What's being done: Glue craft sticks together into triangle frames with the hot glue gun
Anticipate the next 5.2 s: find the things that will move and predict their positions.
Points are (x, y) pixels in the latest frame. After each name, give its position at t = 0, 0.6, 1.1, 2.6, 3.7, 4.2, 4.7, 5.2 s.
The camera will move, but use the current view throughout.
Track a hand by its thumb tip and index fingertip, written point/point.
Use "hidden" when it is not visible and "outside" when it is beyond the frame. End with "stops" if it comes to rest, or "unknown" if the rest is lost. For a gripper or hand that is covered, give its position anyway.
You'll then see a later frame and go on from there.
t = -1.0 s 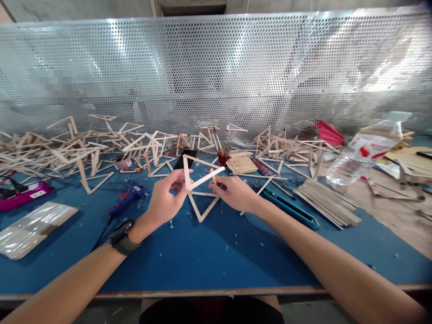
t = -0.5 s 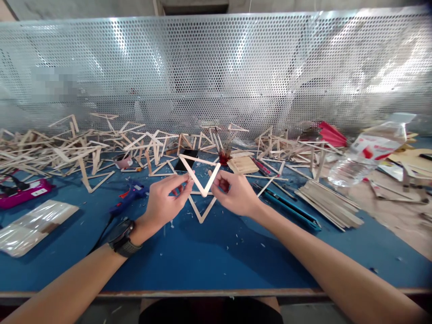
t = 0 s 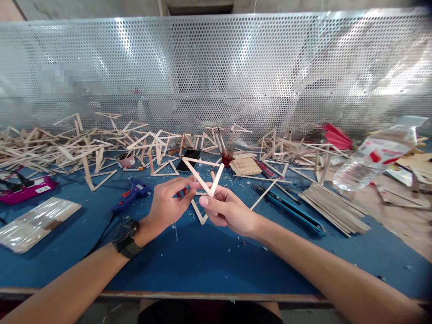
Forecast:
craft stick triangle frame: (206, 172) (206, 173) (202, 169) (203, 175) (203, 176) (203, 175) (196, 179) (199, 169)
right hand: (199, 200)/(188, 189) (196, 206)/(199, 213) (201, 209)/(202, 213) (200, 220)/(200, 223) (199, 223)/(203, 222) (203, 217)/(203, 221) (206, 204)/(207, 209) (205, 205)/(207, 211)

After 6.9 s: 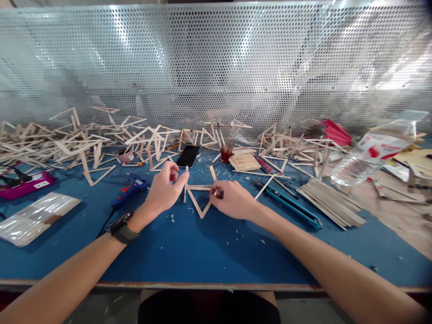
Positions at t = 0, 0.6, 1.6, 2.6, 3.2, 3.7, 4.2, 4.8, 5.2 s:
craft stick triangle frame: (186, 183) (185, 181) (187, 169) (194, 173) stops
craft stick triangle frame with protruding stick: (203, 197) (204, 195) (199, 184) (197, 199) stops
blue hot glue gun: (132, 191) (132, 191) (132, 191) hidden (132, 191) (129, 188) (136, 194) (148, 205) (139, 202)
left hand: (188, 173)/(179, 175) (197, 194)/(188, 180) (186, 178)/(186, 178) (159, 183)/(163, 174) (130, 198)/(116, 191) (130, 189)/(121, 191) unknown
right hand: (213, 197)/(213, 198) (215, 184)/(216, 186) (214, 183)/(214, 187) (204, 193)/(215, 189) (208, 194)/(213, 195) (209, 193)/(214, 197) (211, 192)/(214, 198) (210, 192)/(216, 199) (210, 193)/(225, 197)

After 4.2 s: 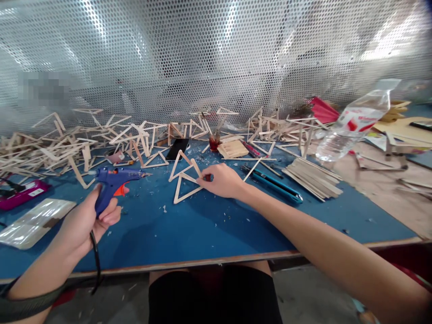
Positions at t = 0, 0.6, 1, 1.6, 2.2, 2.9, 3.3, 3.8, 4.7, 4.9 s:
blue hot glue gun: (125, 191) (135, 198) (123, 197) (133, 206) (133, 208) (136, 207) (139, 205) (130, 204) (121, 206) (114, 210)
right hand: (199, 181)/(204, 186) (199, 181)/(205, 187) (197, 182)/(212, 185) (174, 191)/(173, 191) (172, 192)/(173, 195) (171, 192)/(171, 193) (171, 193)/(173, 196) (175, 192)/(178, 195) (216, 145)/(212, 146) (237, 127)/(235, 128)

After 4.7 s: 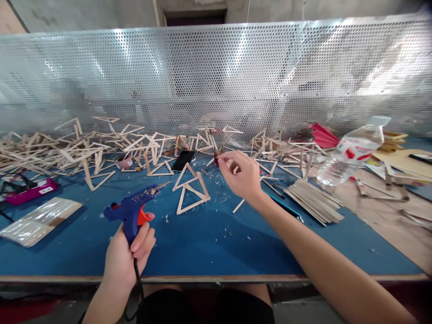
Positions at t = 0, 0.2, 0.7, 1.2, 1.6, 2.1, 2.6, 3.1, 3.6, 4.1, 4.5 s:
left hand: (145, 222)/(145, 217) (141, 224)/(137, 228) (141, 222)/(136, 235) (137, 214)/(140, 224) (136, 213)/(141, 225) (117, 205)/(148, 216) (102, 207)/(142, 220) (112, 206)/(139, 222) (135, 212)/(142, 224) stops
right hand: (223, 161)/(218, 161) (242, 147)/(240, 147) (244, 156)/(241, 151) (221, 173)/(217, 172) (218, 176)/(214, 175) (214, 180)/(210, 179) stops

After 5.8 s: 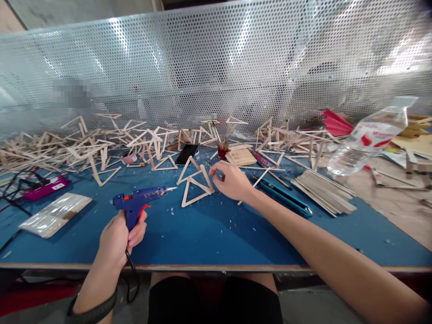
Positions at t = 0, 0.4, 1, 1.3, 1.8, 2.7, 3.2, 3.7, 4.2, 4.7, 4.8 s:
blue hot glue gun: (134, 202) (135, 202) (146, 202) (143, 205) (140, 210) (143, 210) (143, 211) (144, 210) stops
left hand: (138, 204)/(142, 222) (139, 205)/(142, 222) (145, 204)/(152, 217) (144, 207)/(148, 220) (138, 211)/(144, 227) (140, 209)/(140, 233) (140, 210)/(140, 232) (140, 209)/(141, 232) (143, 208)/(142, 232) (142, 207)/(144, 229) (143, 206)/(145, 229)

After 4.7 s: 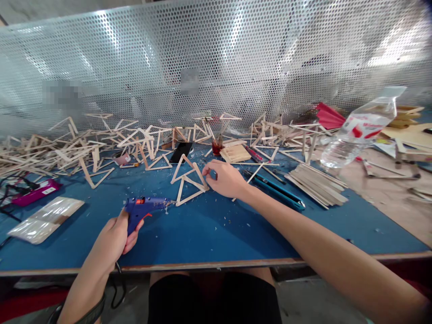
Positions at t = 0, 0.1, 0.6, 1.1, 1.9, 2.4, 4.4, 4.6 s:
left hand: (135, 208)/(138, 230) (137, 207)/(139, 230) (136, 208)/(142, 225) (135, 207)/(141, 224) (134, 208)/(140, 226) (133, 207)/(143, 221) (135, 208)/(143, 226) (134, 207)/(138, 228)

